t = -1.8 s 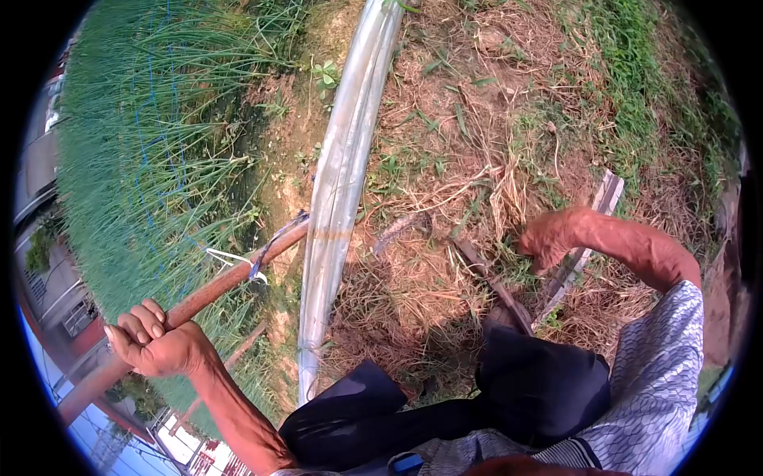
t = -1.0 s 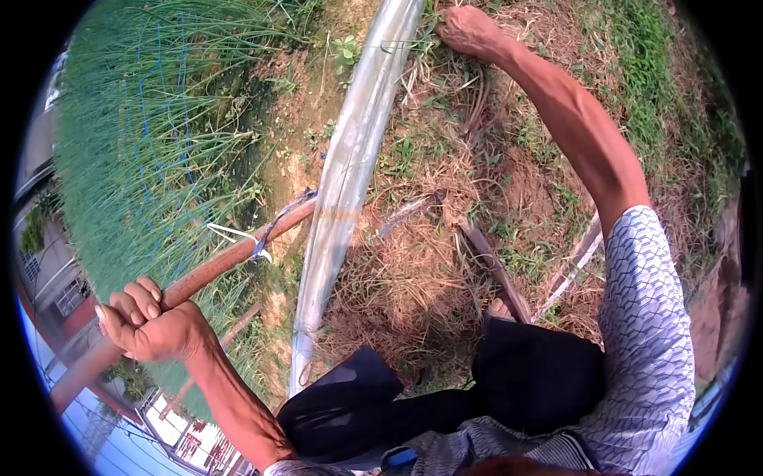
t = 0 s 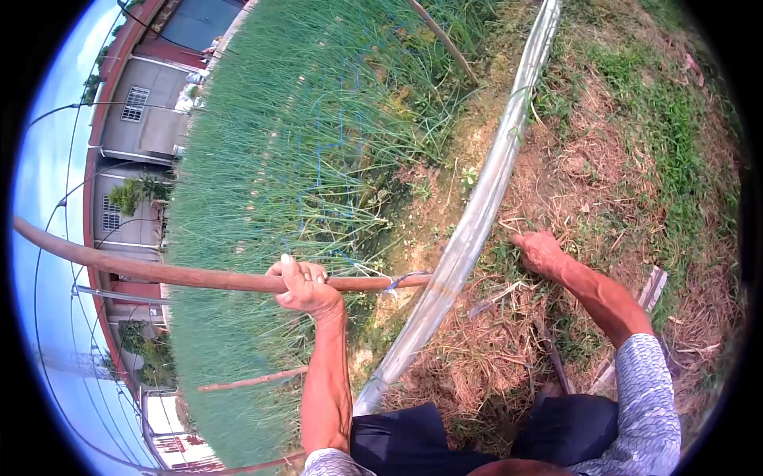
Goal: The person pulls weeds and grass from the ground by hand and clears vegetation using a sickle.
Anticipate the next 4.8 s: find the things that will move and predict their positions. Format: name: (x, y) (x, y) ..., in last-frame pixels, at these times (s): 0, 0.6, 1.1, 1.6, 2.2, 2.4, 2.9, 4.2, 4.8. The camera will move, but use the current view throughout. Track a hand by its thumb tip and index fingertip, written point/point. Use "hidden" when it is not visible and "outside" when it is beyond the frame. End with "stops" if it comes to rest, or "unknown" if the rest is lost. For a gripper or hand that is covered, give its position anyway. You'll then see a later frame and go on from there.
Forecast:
long wooden-handled sickle: (545, 333) (545, 333) (545, 333) (545, 333) (545, 333) (545, 333) (544, 332) (578, 264) (579, 285)
clump of green weeds and dry grass: (507, 256) (508, 258) (503, 257) (505, 249) (503, 410) (539, 350) stops
left hand: (281, 258)/(291, 271) (282, 258)/(289, 269) (282, 258)/(288, 271) (282, 256)/(292, 266) (284, 257)/(297, 270) (279, 258)/(290, 263) (494, 295)/(480, 278) (503, 241)/(492, 227) (500, 280)/(489, 276)
right hand: (526, 251)/(521, 245) (526, 259)/(515, 243) (523, 252)/(517, 246) (514, 249)/(521, 244) (525, 406)/(511, 393) (564, 339)/(566, 323) (576, 426)/(572, 422) (585, 366)/(591, 367) (581, 389)/(583, 389)

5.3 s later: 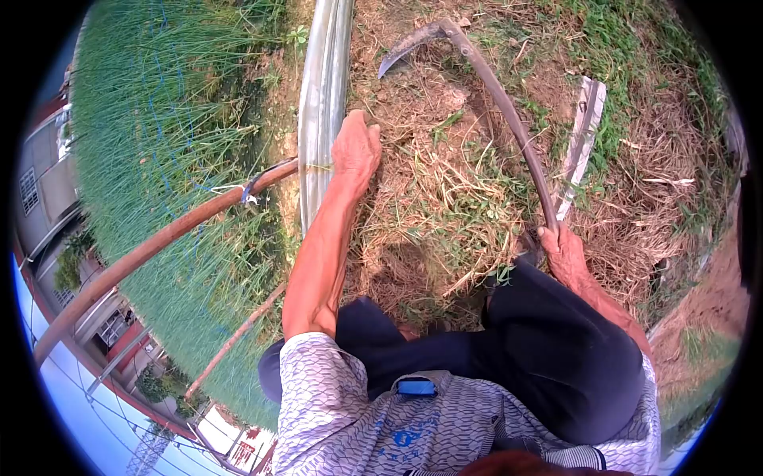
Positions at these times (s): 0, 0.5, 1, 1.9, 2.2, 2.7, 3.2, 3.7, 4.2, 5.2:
long wooden-handled sickle: (501, 98) (524, 76) (527, 74) (511, 111) (537, 145) (548, 159) (536, 168) (566, 129) (594, 103) (545, 79)
clump of green weeds and dry grass: (459, 202) (459, 202) (459, 202) (459, 202) (472, 221) (475, 217) (470, 215) (486, 227) (482, 215) (411, 185)
left hand: (377, 126)/(364, 118) (385, 125)/(377, 104) (402, 133)/(392, 131) (384, 176)/(377, 161) (445, 192)/(414, 164) (440, 183)/(429, 198) (407, 180)/(396, 182) (461, 203)/(455, 198) (486, 214)/(486, 181) (328, 273)/(324, 242)
right hand: (541, 234)/(549, 236) (545, 214)/(552, 216) (541, 193)/(547, 199) (554, 242)/(558, 243) (578, 281)/(586, 281) (578, 291)/(586, 286) (574, 281)/(586, 280) (577, 268)/(584, 270) (584, 244)/(586, 250) (571, 239)/(575, 244)

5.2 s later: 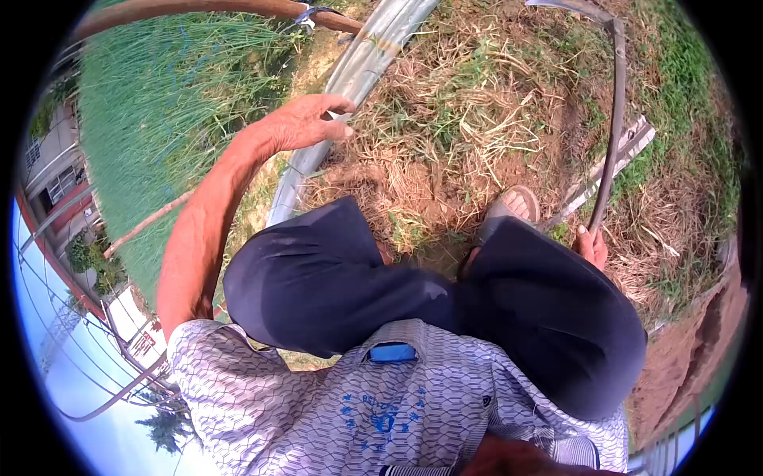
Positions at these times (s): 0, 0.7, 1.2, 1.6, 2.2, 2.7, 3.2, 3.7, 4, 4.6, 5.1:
long wooden-handled sickle: (618, 95) (563, 119) (579, 125) (633, 162) (611, 98) (589, 113) (599, 98) (566, 43) (576, 46) stops
handful of pale grass stalks: hidden hidden hidden hidden hidden outside outside outside (538, 2) (618, 29) (628, 30)
left hand: (348, 136)/(352, 109) (385, 173)/(390, 161) (363, 239)/(379, 215) (464, 259)/(476, 220) (524, 61)/(524, 63) outside outside outside outside (602, 23)/(574, 9) (616, 19)/(588, 3)
right hand: (583, 228)/(582, 235) (590, 196)/(597, 202) (622, 204)/(627, 209) (640, 247)/(643, 249) (611, 185)/(604, 202) (564, 184)/(556, 193) (569, 185)/(565, 197) (588, 109)/(594, 135) (635, 46)/(646, 21) (647, 57)/(641, 63) (659, 62)/(670, 46)

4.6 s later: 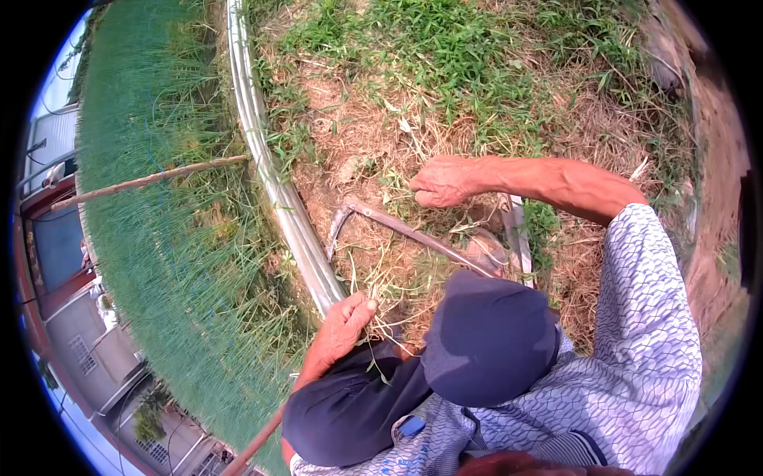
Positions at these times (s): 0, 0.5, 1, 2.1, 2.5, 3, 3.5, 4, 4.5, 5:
long wooden-handled sickle: (405, 231) (405, 231) (405, 231) (405, 231) (405, 231) (382, 211) (416, 124) (447, 118) (433, 126) (436, 128)
handful of pale grass stalks: (379, 297) (385, 268) (389, 254) (378, 215) hidden hidden hidden hidden hidden hidden
bunch of dry straw: (408, 129) (408, 129) (404, 133) (404, 247) (387, 135) stops
handful of green weeds and stalks: hidden hidden hidden hidden hidden (286, 125) (292, 137) (387, 187) (338, 173) (333, 151)
left hand: (375, 304)/(361, 322) (375, 273)/(360, 288) (377, 262)/(366, 277) (371, 218)/(356, 231) (367, 179)/(364, 145) (331, 148)/(319, 119) (306, 144)/(293, 149) (378, 209)/(376, 204) (331, 195)/(327, 193) (331, 164)/(325, 159)
right hand: (424, 198)/(432, 193) (442, 126)/(424, 92) (415, 162)/(429, 165) (430, 254)/(432, 248) (413, 175)/(407, 162) (441, 244)/(447, 234) (456, 193)/(463, 202) (485, 219)/(486, 228) (463, 217)/(469, 224) (466, 217)/(472, 225)

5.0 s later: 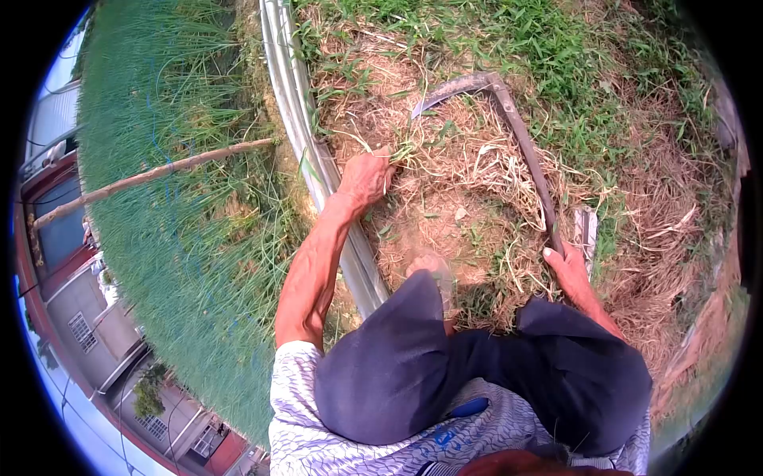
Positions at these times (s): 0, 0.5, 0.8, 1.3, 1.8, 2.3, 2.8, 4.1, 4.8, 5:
long wooden-handled sickle: (525, 143) (555, 98) (557, 101) (557, 77) (534, 69) (540, 39) (537, 17) (435, 63) (453, 87) (453, 87)
handful of green weeds and stalks: (402, 152) (491, 181) (446, 137) (413, 148) (413, 144) (413, 141) (414, 141) (397, 119) stops
left hand: (395, 167)/(388, 159) (469, 194)/(468, 177) (431, 152)/(427, 137) (403, 160)/(397, 149) (405, 162)/(394, 151) (407, 161)/(395, 150) (401, 162)/(399, 147) (399, 137)/(388, 128) stops
right hand: (548, 251)/(549, 257) (563, 192)/(567, 203) (575, 214)/(576, 219) (566, 172)/(568, 189) (555, 158)/(558, 173) (554, 121)/(556, 139) (547, 93)/(549, 117) (492, 106)/(507, 116) (529, 54)/(536, 55) (605, 94)/(617, 105)

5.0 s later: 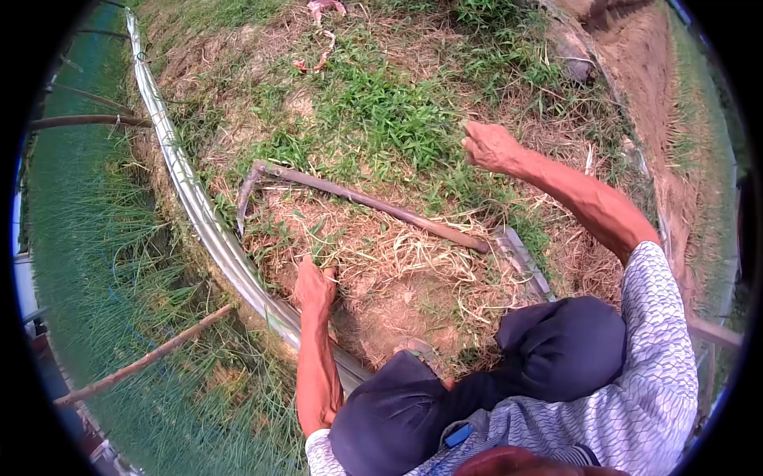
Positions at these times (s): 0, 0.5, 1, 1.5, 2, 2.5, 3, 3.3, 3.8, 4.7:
long wooden-handled sickle: (352, 196) (352, 196) (352, 196) (341, 193) (399, 140) (330, 152) (313, 182) (353, 195) (322, 191) (380, 181)
handful of green weeds and stalks: (322, 250) (363, 280) (464, 307) (444, 269) hidden hidden hidden hidden hidden hidden
tuft of leafy green grass: hidden hidden hidden (285, 239) (285, 239) (230, 194) (241, 196) (260, 230) (237, 219) (325, 259)
left hand: (330, 269)/(316, 263) (364, 296)/(355, 292) (473, 338)/(462, 326) (439, 297)/(430, 284) (256, 216)/(252, 191) (236, 216)/(231, 223) (244, 220)/(239, 227) (264, 254)/(258, 260) (247, 231)/(235, 220) (328, 288)/(321, 283)
right hand: (460, 138)/(474, 139) (589, 153)/(595, 154) (493, 204)/(492, 200) (447, 227)/(446, 226) (497, 201)/(504, 195) (392, 212)/(402, 205) (391, 244)/(399, 238) (445, 256)/(450, 248) (399, 253)/(407, 245) (461, 251)/(467, 241)

